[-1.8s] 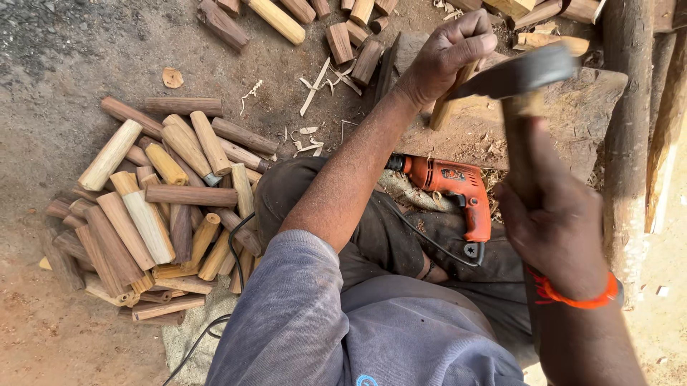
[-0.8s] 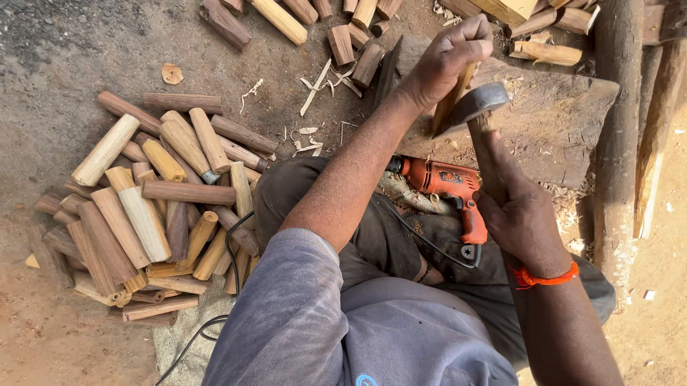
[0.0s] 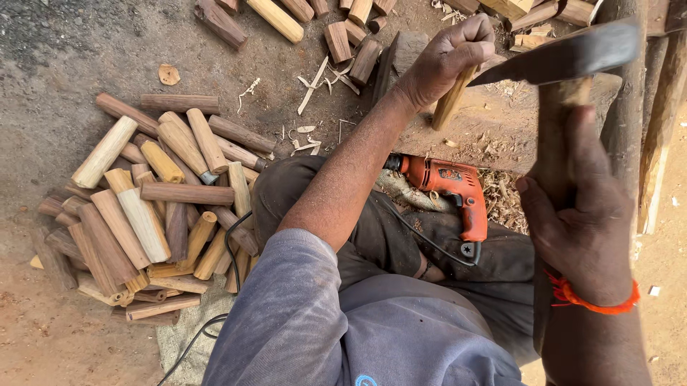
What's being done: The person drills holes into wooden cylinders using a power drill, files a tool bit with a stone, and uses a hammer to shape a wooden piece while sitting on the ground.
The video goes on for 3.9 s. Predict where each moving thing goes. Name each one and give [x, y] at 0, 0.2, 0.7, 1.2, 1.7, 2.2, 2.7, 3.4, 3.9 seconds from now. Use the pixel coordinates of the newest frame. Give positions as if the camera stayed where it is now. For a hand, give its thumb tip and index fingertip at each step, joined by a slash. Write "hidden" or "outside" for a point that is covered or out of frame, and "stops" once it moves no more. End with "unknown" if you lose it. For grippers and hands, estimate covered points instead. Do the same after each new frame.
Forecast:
hand adze with wooden handle: [560, 120] [530, 125] [521, 136] [557, 127] [561, 129] [542, 130] [507, 137] [526, 123] [539, 120]
left hand: [486, 50]/[478, 58] [486, 50]/[474, 56] [492, 56]/[476, 59] [489, 58]/[472, 62] [478, 52]/[473, 57] [481, 56]/[473, 67] [482, 55]/[471, 67] [473, 42]/[464, 53] [479, 48]/[468, 57]
right hand: [516, 184]/[568, 112] [505, 178]/[545, 104] [499, 191]/[533, 125] [515, 189]/[563, 122] [517, 191]/[565, 127] [506, 189]/[550, 129] [493, 190]/[523, 127] [500, 185]/[537, 118] [503, 187]/[545, 122]

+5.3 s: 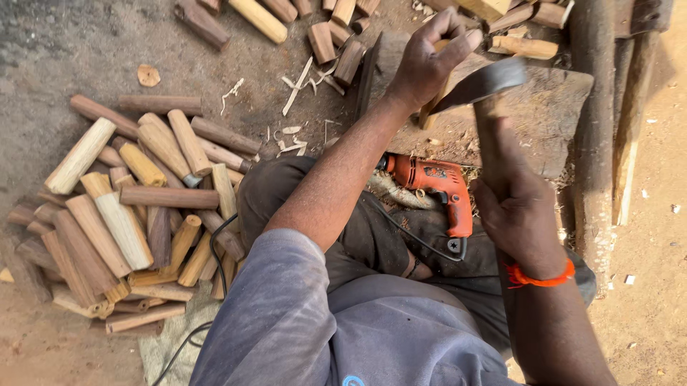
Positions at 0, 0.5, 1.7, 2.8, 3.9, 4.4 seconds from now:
hand adze with wooden handle: [494, 131] [473, 145] [496, 116] [515, 103] [521, 99] [507, 112]
tan wooden cylinder: [438, 91] [448, 74] [432, 76] stops
left hand: [471, 42]/[453, 51] outside/[457, 22] [460, 12]/[455, 43] [454, 11]/[451, 46] [448, 12]/[447, 46] [449, 13]/[448, 45]
right hand: [480, 189]/[499, 129] [469, 196]/[492, 141] [484, 177]/[522, 105] [491, 184]/[534, 115] [496, 177]/[543, 103] [488, 187]/[523, 120]

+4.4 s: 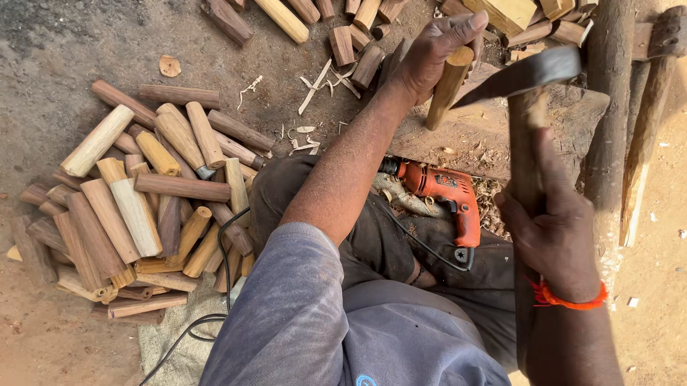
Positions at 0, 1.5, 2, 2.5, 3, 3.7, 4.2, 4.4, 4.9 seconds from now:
hand adze with wooden handle: [528, 129] [529, 127] [529, 123] [488, 133] [486, 140] [495, 158] [558, 116] [509, 120] [529, 119]
left hand: [475, 27]/[470, 59] [479, 23]/[473, 53] [484, 26]/[480, 46] [481, 29]/[482, 37] [483, 24]/[482, 35] [473, 25]/[478, 51] [485, 45]/[477, 49] [488, 41]/[479, 46] [490, 42]/[481, 48]
right hand: [503, 202]/[543, 138] [498, 198]/[539, 136] [496, 194]/[539, 131] [480, 193]/[509, 131] [479, 194]/[509, 130] [481, 210]/[509, 155] [515, 195]/[567, 129] [492, 188]/[529, 122] [504, 181]/[555, 110]

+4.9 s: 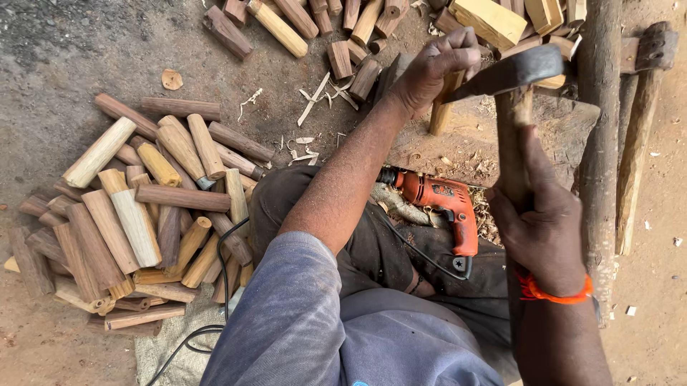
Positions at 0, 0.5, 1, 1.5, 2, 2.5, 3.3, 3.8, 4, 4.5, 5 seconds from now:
hand adze with wooden handle: [515, 129] [478, 152] [488, 161] [566, 136] [564, 138] [558, 138] [517, 128] [525, 132] [490, 144] [487, 174] [488, 178]
tan wooden cylinder: [445, 96] [445, 102] [443, 95] [440, 106] [440, 107] [439, 106] [436, 95] [438, 94] [440, 96] [459, 78] [451, 86]
left hand: [477, 58]/[468, 63] [475, 59]/[466, 70] [456, 26]/[463, 61] [466, 59]/[462, 76] [466, 58]/[463, 74] [466, 57]/[463, 71] [464, 44]/[468, 54] [456, 41]/[461, 48] [456, 40]/[459, 54] [455, 37]/[470, 38] [455, 34]/[475, 48]
right hand: [495, 188]/[539, 120] [476, 206]/[493, 148] [478, 216]/[505, 159] [518, 210]/[576, 144] [515, 212]/[573, 150] [509, 208]/[560, 144] [497, 205]/[536, 141] [497, 205]/[537, 143] [483, 205]/[513, 142] [476, 226]/[499, 176] [475, 226]/[500, 174]

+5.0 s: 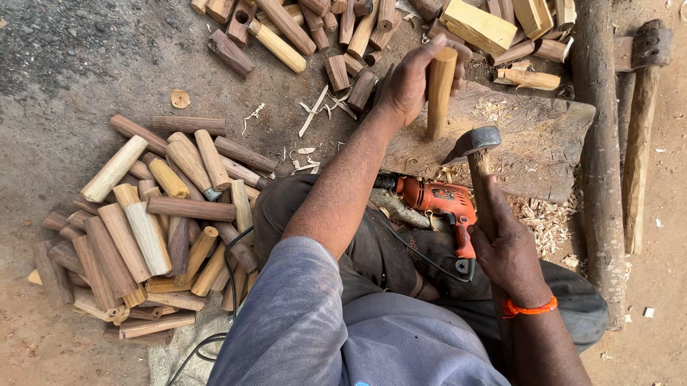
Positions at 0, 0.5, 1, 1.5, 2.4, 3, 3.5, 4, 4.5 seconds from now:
hand adze with wooden handle: [482, 180] [551, 124] [513, 127] [543, 123] [531, 135] [468, 154] [501, 178] [491, 164] [542, 120]
tan wooden cylinder: [440, 93] [437, 103] [435, 106] [437, 108] [434, 109] [430, 105] [455, 89] [441, 103] [439, 106]
left hand: [440, 45]/[462, 56] [455, 57]/[456, 76] [458, 69]/[457, 74] [462, 71]/[455, 74] [457, 70]/[451, 82] [451, 56]/[452, 75] [450, 52]/[473, 51] [455, 69]/[466, 75] [460, 75]/[464, 77]
right hand: [472, 228]/[493, 176] [514, 202]/[575, 128] [491, 200]/[525, 132] [506, 195]/[551, 126] [497, 202]/[538, 141] [464, 209]/[484, 147] [487, 228]/[512, 177] [486, 224]/[503, 165] [510, 191]/[569, 114]

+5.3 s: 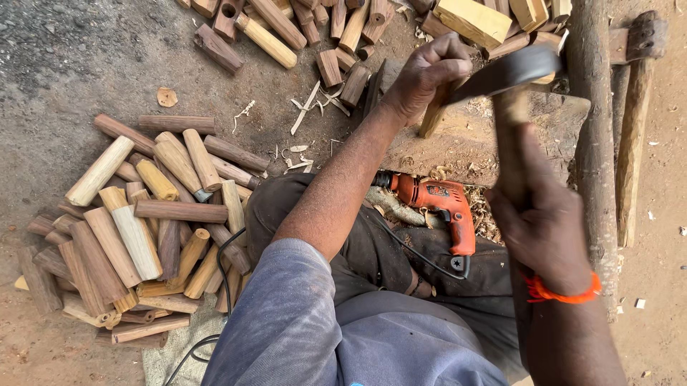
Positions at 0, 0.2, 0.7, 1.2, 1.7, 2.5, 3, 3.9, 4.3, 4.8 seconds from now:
hand adze with wooden handle: [513, 127] [505, 141] [487, 162] [486, 166] [491, 167] [558, 133] [558, 129] [484, 162] [483, 164] [565, 133]
left hand: [464, 71]/[453, 74] [464, 73]/[455, 75] [458, 59]/[465, 66] [450, 53]/[466, 58] [461, 67]/[457, 79] [456, 64]/[458, 71] [464, 64]/[460, 70] [456, 45]/[463, 68] [445, 43]/[452, 71] [460, 61]/[453, 74]
right hand: [493, 198]/[533, 132] [490, 206]/[524, 139] [471, 213]/[491, 160] [476, 216]/[499, 164] [480, 219]/[504, 161] [514, 206]/[568, 144] [516, 208]/[574, 141] [473, 215]/[495, 160] [473, 218]/[498, 163] [510, 213]/[574, 138]

